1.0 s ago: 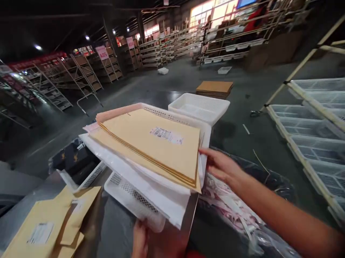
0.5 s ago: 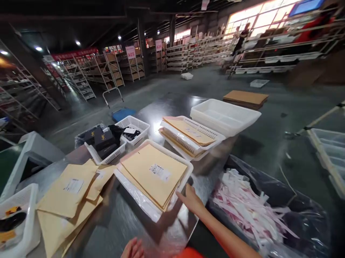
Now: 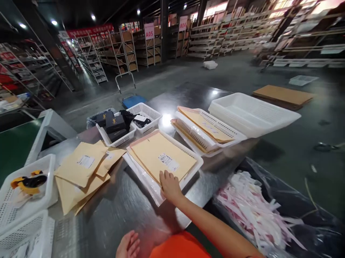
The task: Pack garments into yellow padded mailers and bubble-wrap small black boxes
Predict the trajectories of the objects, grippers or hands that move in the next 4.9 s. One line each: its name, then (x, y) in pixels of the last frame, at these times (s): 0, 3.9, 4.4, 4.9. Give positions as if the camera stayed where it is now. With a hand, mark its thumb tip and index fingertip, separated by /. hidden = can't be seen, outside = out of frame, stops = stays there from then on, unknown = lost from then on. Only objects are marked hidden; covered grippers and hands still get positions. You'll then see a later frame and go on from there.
stack of yellow padded mailers: (159, 163) outside stops
yellow padded mailer with label: (163, 156) outside stops
pale garment in translucent bag: hidden (120, 194) (126, 205) (129, 196)
left hand: (129, 232)/(129, 231) (96, 203)/(99, 197) (71, 207)/(86, 204) (83, 206)/(95, 194)
right hand: (163, 188)/(159, 172) (141, 168)/(136, 161) (143, 174)/(138, 176) (143, 179)/(134, 173)

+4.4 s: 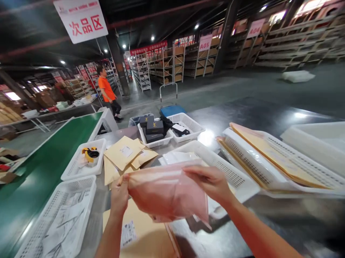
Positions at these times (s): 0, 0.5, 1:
pale garment in translucent bag: (167, 192) (169, 187) (176, 207)
left hand: (127, 175)/(133, 179) (135, 178)/(139, 175) (130, 179)/(131, 171)
right hand: (188, 172)/(182, 172) (187, 176)/(179, 169) (193, 174)/(191, 155)

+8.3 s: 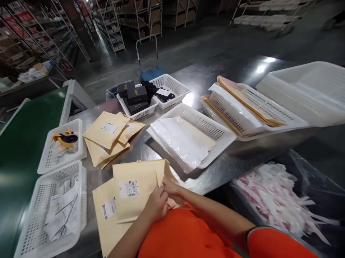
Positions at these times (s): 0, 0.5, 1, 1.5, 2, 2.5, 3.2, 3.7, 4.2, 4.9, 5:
yellow padded mailer with label: (139, 188) (127, 205) (126, 206) (126, 205) (124, 206) (124, 204) (125, 205) (127, 209) (89, 153) (94, 130) (94, 130)
adhesive backing strip: hidden (147, 175) (151, 182) (154, 182) (157, 176) (157, 176) (157, 176) (157, 176) (174, 180) hidden hidden
left hand: (160, 201)/(165, 200) (146, 199)/(141, 185) (149, 199)/(143, 185) (149, 199)/(144, 185) (147, 197)/(142, 184) (147, 197)/(142, 184) (145, 196)/(140, 183) (107, 219)/(104, 218) (78, 176)/(78, 170) (126, 191)/(125, 185) (128, 191)/(127, 185)

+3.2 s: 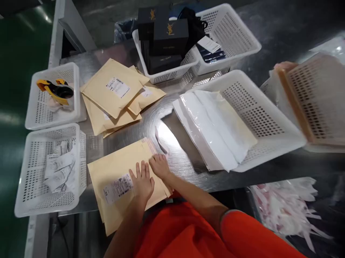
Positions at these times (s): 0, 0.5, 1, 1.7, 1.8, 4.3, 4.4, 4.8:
yellow padded mailer with label: (128, 183) (131, 189) (87, 119) (94, 85) (94, 85) hidden hidden hidden
pale garment in translucent bag: (216, 129) (216, 129) (216, 129) (216, 129) (216, 129) (238, 133) (235, 126) (223, 150)
adhesive backing strip: (160, 142) (160, 142) (193, 175) hidden hidden hidden hidden hidden
left hand: (150, 176)/(147, 163) (108, 193)/(105, 188) (71, 150)/(71, 141) (131, 170)/(129, 161) (133, 170)/(132, 163) unknown
right hand: (151, 161)/(151, 161) (166, 180)/(165, 180) (204, 174)/(202, 178) (282, 173)/(279, 161) (257, 165)/(251, 154) unknown

